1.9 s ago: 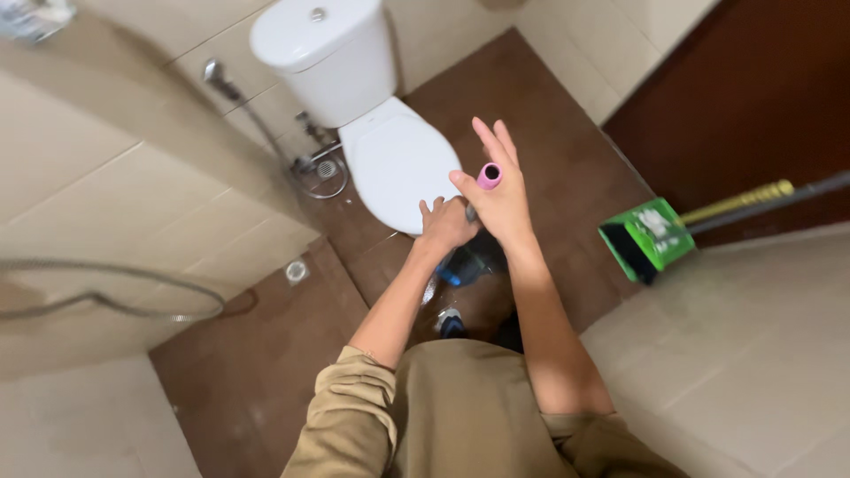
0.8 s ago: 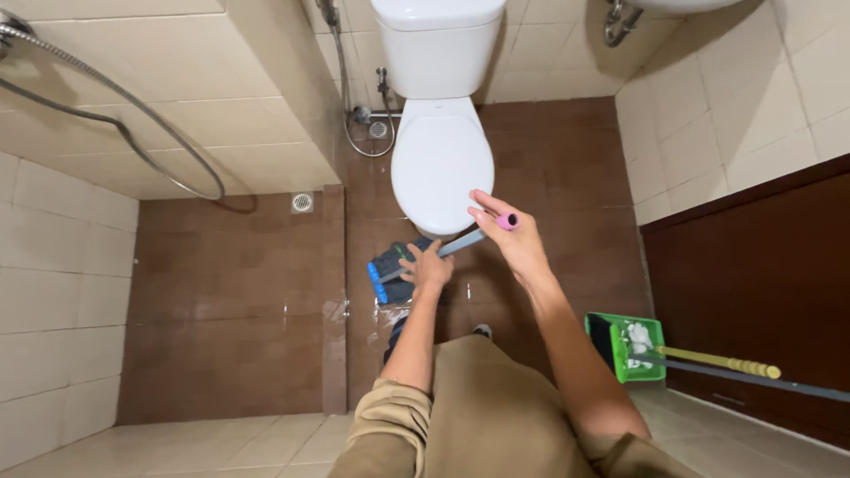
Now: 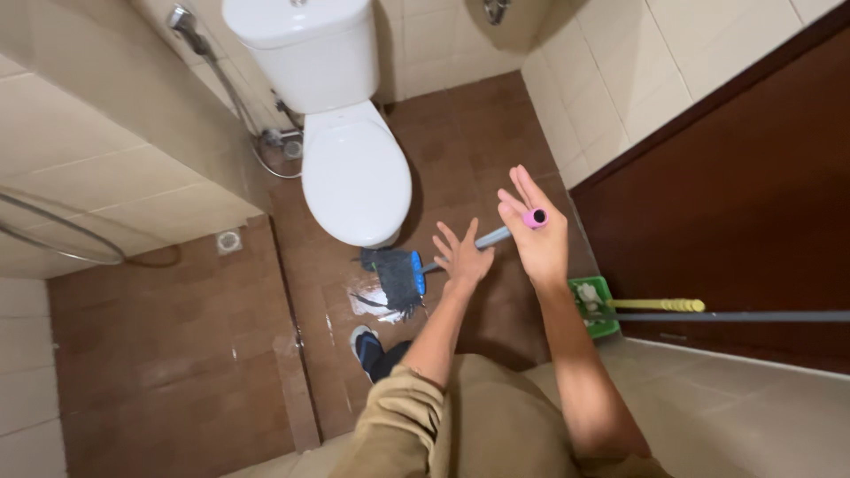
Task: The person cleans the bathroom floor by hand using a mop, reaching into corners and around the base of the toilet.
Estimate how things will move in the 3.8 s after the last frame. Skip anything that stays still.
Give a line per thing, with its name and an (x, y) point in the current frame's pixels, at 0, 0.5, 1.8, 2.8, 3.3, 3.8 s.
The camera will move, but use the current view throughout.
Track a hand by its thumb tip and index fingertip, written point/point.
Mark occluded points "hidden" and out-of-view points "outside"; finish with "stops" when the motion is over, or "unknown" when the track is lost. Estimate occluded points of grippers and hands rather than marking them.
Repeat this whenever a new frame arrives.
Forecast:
mop with grey pole, pink tip and blue head: (483, 242) (486, 246) (308, 282) (339, 282) (410, 255) (483, 241)
left hand: (494, 251)/(473, 219) (485, 254)/(492, 237) (334, 283)/(330, 271) (358, 288)/(349, 267) (414, 263)/(408, 241) (479, 249)/(482, 235)
right hand: (505, 208)/(522, 169) (515, 208)/(532, 170) (278, 262)/(296, 213) (320, 272)/(328, 214) (431, 224)/(450, 166) (506, 211)/(522, 154)

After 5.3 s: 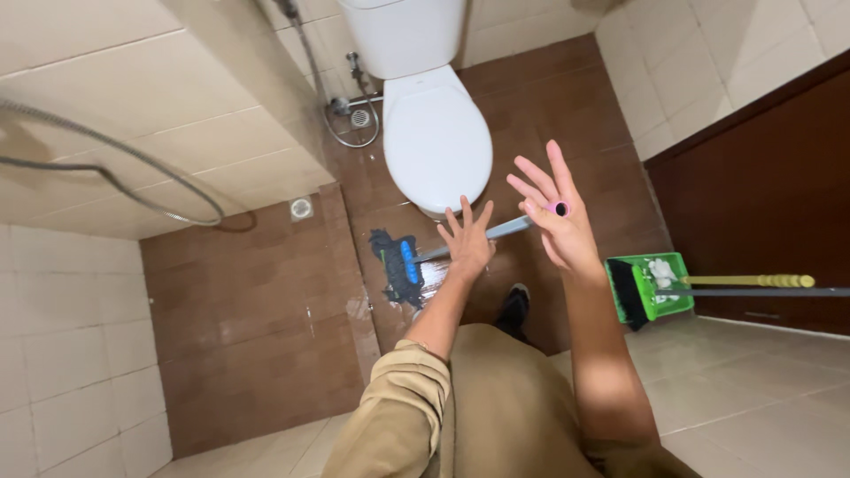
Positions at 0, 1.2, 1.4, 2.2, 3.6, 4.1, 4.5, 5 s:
mop with grey pole, pink tip and blue head: (493, 232) (459, 240) (480, 235) (606, 201) (621, 208) (559, 218) (489, 231) (431, 241)
left hand: (491, 246)/(488, 202) (461, 247)/(436, 217) (480, 241)/(451, 220) (591, 194)/(576, 184) (600, 223)/(603, 183) (540, 235)/(540, 195) (482, 248)/(480, 215) (437, 253)/(431, 229)
right hand: (527, 204)/(551, 146) (476, 222)/(474, 171) (507, 214)/(497, 175) (667, 175)/(664, 125) (682, 175)/(718, 115) (606, 192)/(624, 129) (519, 209)/(525, 152) (428, 227)/(425, 177)

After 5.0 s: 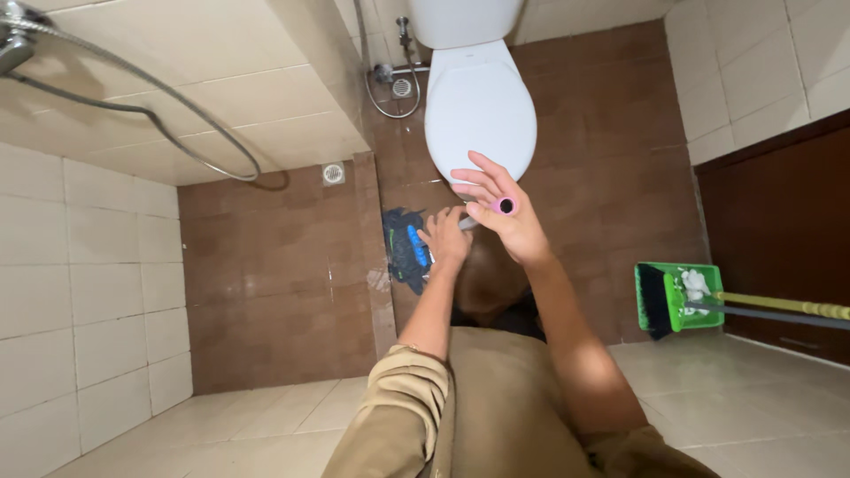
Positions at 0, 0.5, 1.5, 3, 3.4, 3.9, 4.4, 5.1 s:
mop with grey pole, pink tip and blue head: (466, 223) (444, 233) (455, 187) (379, 189) (381, 232) (333, 327) (240, 371) (193, 349)
left hand: (467, 236)/(465, 210) (451, 238)/(442, 215) (457, 200)/(455, 182) (398, 203)/(403, 183) (398, 249)/(404, 240) (364, 316)/(370, 314) (279, 346)/(293, 358) (216, 343)/(241, 349)
right hand: (470, 209)/(473, 157) (434, 225)/(427, 186) (457, 185)/(466, 167) (358, 177)/(378, 170) (349, 220)/(373, 219) (315, 389)/(338, 403) outside (154, 363)/(187, 364)

